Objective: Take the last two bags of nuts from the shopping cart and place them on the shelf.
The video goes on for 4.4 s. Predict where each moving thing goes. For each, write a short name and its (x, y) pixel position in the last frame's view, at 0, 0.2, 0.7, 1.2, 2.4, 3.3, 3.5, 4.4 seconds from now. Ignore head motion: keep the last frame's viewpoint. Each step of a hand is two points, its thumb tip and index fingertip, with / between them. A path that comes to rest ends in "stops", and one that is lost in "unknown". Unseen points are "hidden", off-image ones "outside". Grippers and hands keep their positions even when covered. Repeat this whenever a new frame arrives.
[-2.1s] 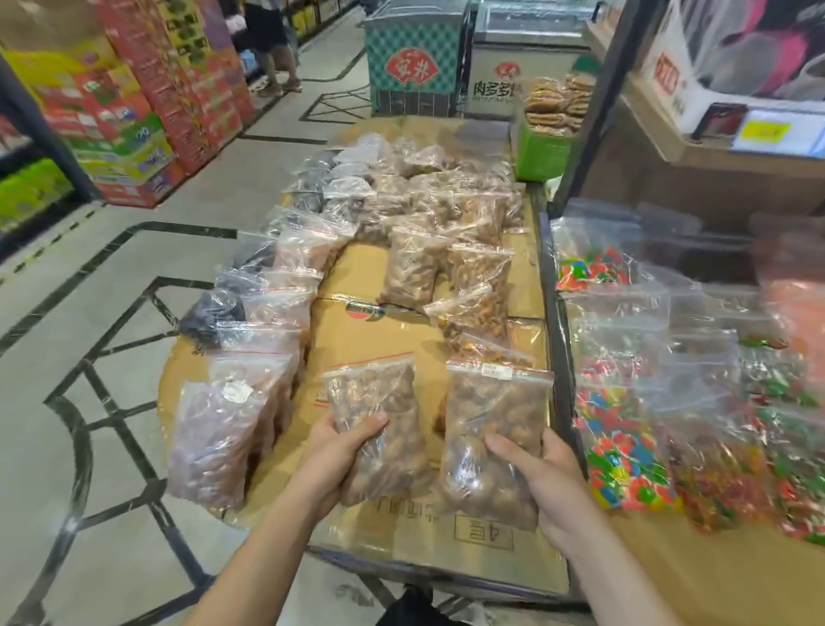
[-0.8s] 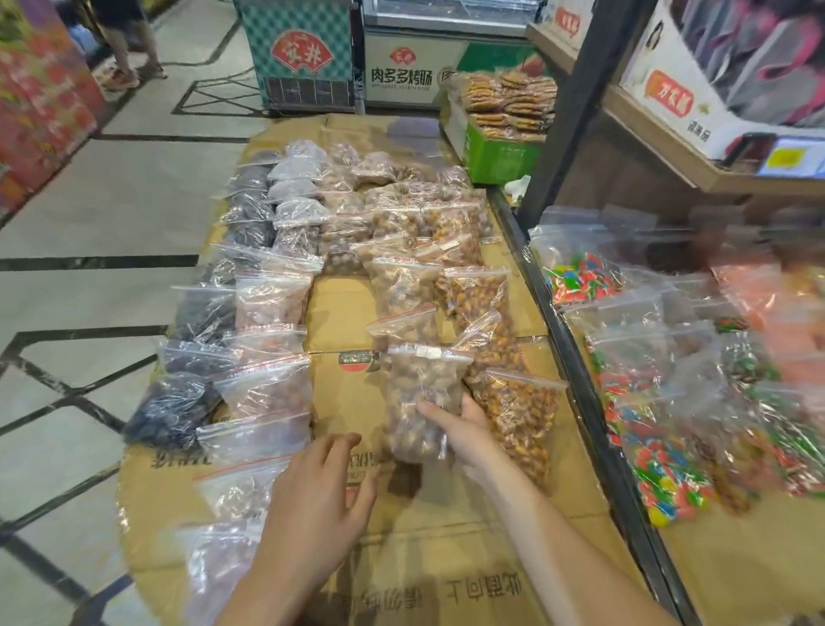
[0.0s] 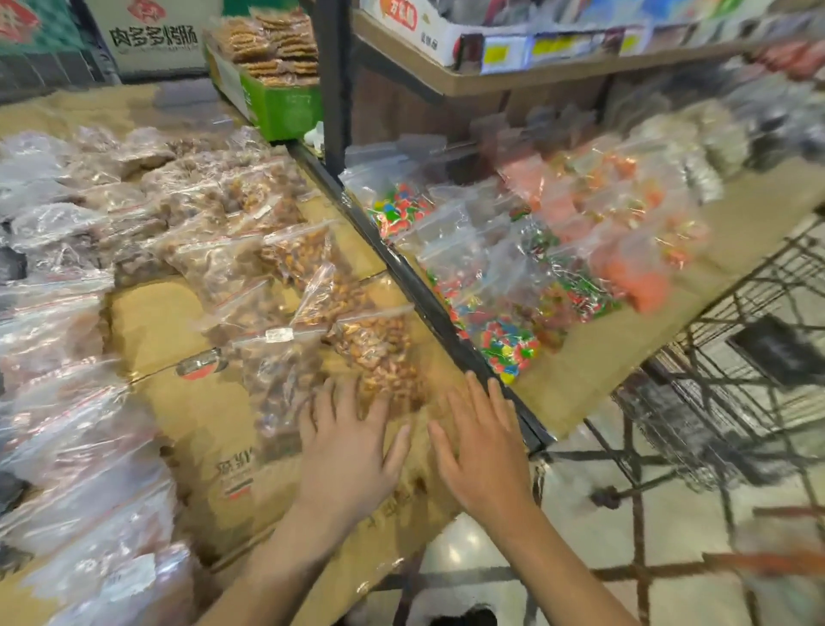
clear zip bag of round brown nuts: hidden hidden hidden (779, 371) (671, 383) (794, 334) (809, 335) (780, 493)
clear zip bag of round brown nuts: hidden hidden hidden outside (706, 409) outside outside (747, 443)
left hand: (403, 428)/(380, 403) (512, 437)/(488, 407) (747, 467)/(707, 434) (773, 418)/(749, 402) (666, 396)/(649, 389) (778, 349)/(758, 337) (794, 340)/(761, 333) (746, 491)/(665, 472)
right hand: (436, 420)/(448, 388) (544, 435)/(550, 407) (802, 493)/(793, 474) outside (689, 419)/(697, 424) outside outside (743, 451)/(699, 424)

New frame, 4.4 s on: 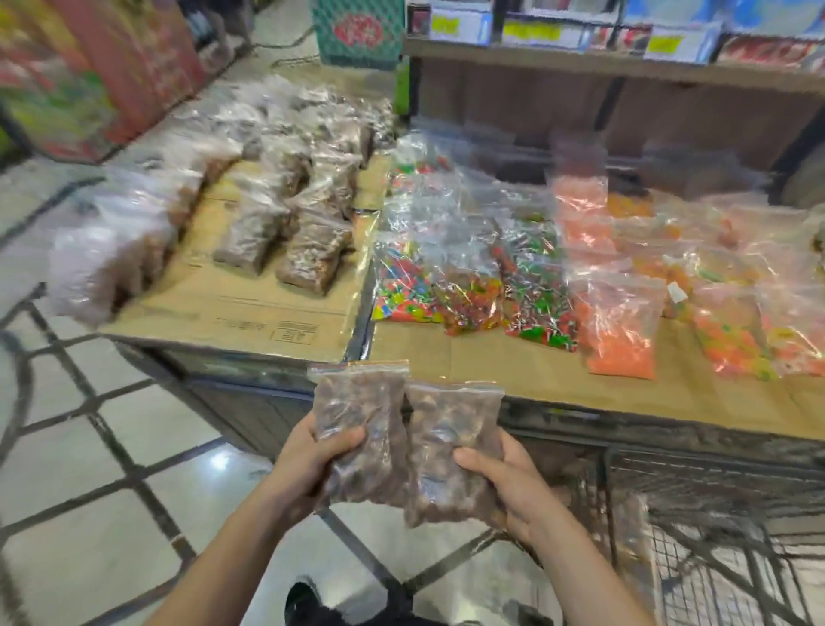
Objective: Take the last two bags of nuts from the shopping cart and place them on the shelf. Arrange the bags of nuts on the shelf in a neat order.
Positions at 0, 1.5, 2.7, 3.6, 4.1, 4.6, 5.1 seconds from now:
clear zip bag of round brown nuts: (361, 435) (110, 169) (219, 122) (217, 127) (217, 127) hidden hidden
clear zip bag of round brown nuts: (452, 450) (183, 186) (219, 164) (204, 156) (204, 156) hidden hidden
left hand: (369, 442)/(364, 413) (111, 164)/(119, 163) (206, 124)/(208, 119) (116, 153)/(132, 150) (147, 231)/(175, 223) (246, 365)/(285, 345) (420, 516)/(458, 478)
right hand: (448, 459)/(458, 430) (169, 175)/(203, 187) (200, 147)/(250, 167) (159, 147)/(182, 137) (183, 268)/(228, 260) (251, 421)/(311, 431) (407, 584)/(449, 602)

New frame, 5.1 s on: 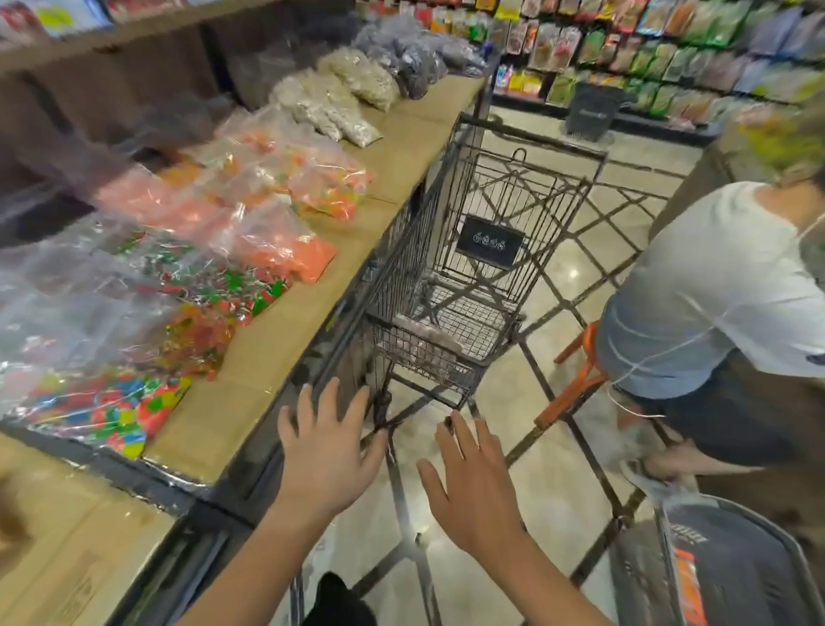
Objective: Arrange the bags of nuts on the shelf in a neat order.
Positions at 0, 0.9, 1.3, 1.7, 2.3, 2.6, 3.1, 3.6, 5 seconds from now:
clear zip bag of round brown nuts: hidden (410, 295) (407, 326) (409, 331) (419, 259) (404, 245) (345, 287) (252, 478) outside
clear zip bag of round brown nuts: hidden (437, 319) (438, 345) (443, 346) (461, 284) (457, 252) (397, 259) (305, 383) outside
left hand: (382, 432)/(361, 396) (416, 308)/(411, 303) (416, 331)/(410, 334) (415, 337)/(406, 334) (428, 242)/(423, 270) (411, 229)/(403, 250) (352, 267)/(334, 286) (249, 454)/(223, 474) outside
right hand: (423, 458)/(437, 436) (447, 322)/(460, 324) (436, 342)/(438, 351) (432, 339)/(441, 348) (460, 269)/(457, 282) (451, 243)/(455, 243) (401, 251)/(385, 244) (307, 383)/(287, 375) outside

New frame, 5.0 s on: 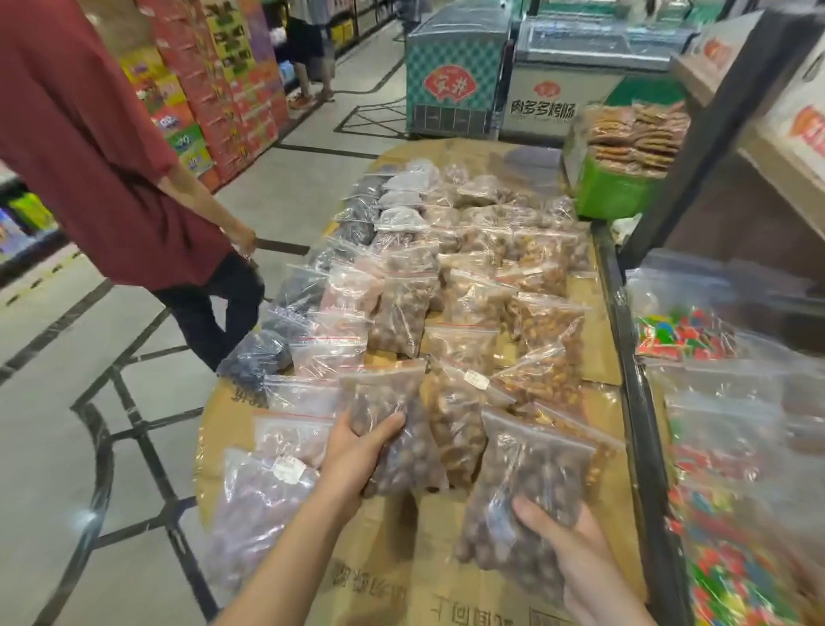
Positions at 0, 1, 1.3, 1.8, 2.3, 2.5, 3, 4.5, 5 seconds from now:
clear zip bag of round brown nuts: (412, 262) (412, 262) (412, 262) (412, 262) (412, 262) (412, 262) (414, 261) (423, 278) (423, 276)
clear zip bag of round brown nuts: (393, 428) (389, 344) stops
clear zip bag of round brown nuts: (525, 503) (392, 421) (387, 413) (389, 428) stops
left hand: (407, 424)/(393, 418) (319, 422)/(325, 394) (308, 425)/(319, 397) (343, 390)/(346, 367) (371, 338)/(364, 310) (380, 312)/(376, 289) (393, 261)/(392, 263) (408, 288)/(418, 267) (407, 288)/(418, 271)
right hand: (511, 514)/(514, 480) (362, 419)/(381, 404) (361, 403)/(430, 397) (388, 417)/(417, 383) (417, 359)/(437, 327) (409, 322)/(430, 294) (418, 248)/(424, 251) (417, 283)/(435, 272) (419, 276)/(440, 267)

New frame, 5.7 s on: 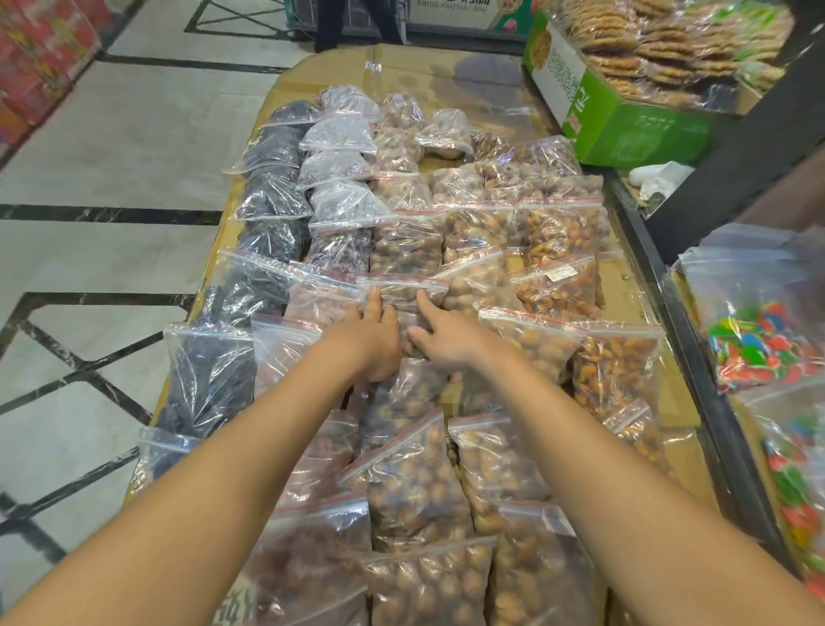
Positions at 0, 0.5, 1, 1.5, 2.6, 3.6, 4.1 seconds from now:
clear zip bag of round brown nuts: (405, 394) (405, 394) (405, 394) (406, 391) (414, 409) (412, 391) (406, 413)
left hand: (384, 344)/(387, 299) (409, 349)/(392, 317) (402, 349)/(401, 328) (388, 426)/(372, 404) (386, 417)/(388, 389) (408, 412)/(406, 355) (405, 450)/(411, 421)
right hand: (408, 324)/(421, 287) (413, 342)/(413, 316) (431, 342)/(431, 328) (425, 410)/(437, 408) (422, 384)/(433, 362) (408, 357)/(400, 338) (433, 426)/(436, 381)

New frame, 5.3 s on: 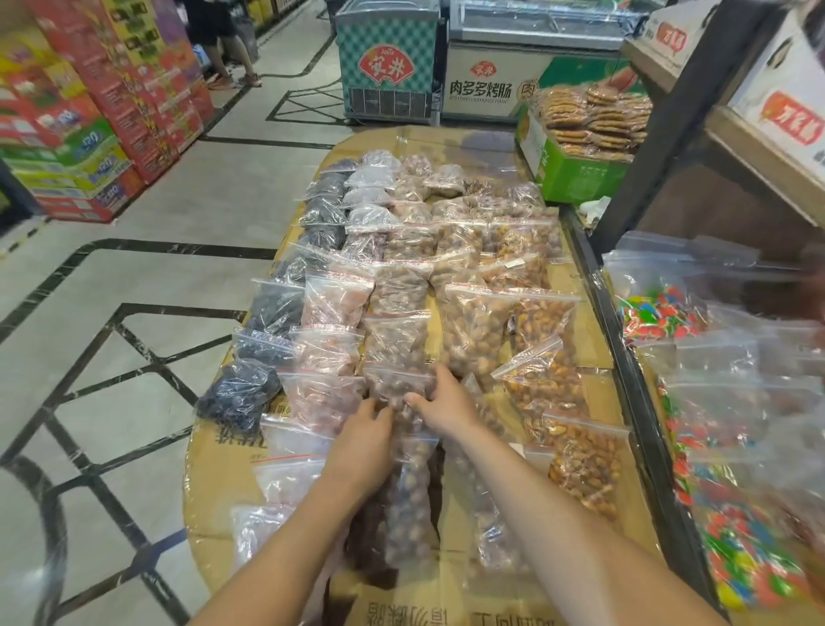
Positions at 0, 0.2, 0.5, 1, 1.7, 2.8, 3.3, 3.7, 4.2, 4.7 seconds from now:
clear zip bag of round brown nuts: (398, 394) (399, 402) (397, 404) (395, 406) (401, 415) stops
clear zip bag of round brown nuts: (402, 501) (402, 501) (402, 501) (402, 501) (402, 501) (405, 518) (393, 504) (395, 505) (393, 503) (395, 512)
left hand: (384, 436)/(391, 411) (388, 442)/(391, 407) (384, 433)/(386, 419) (376, 443)/(380, 423) (378, 426)/(380, 407) (406, 548)/(407, 495) (405, 577)/(396, 514) (403, 595)/(393, 519) (421, 585)/(399, 512) (418, 502)/(409, 444)
right hand: (404, 393)/(424, 368) (405, 401)/(436, 365) (406, 405)/(427, 365) (403, 396)/(426, 366) (401, 415)/(437, 389) (415, 509)/(425, 475) (403, 528)/(426, 477) (410, 545)/(410, 491) (419, 565)/(406, 508) (428, 492)/(413, 447)

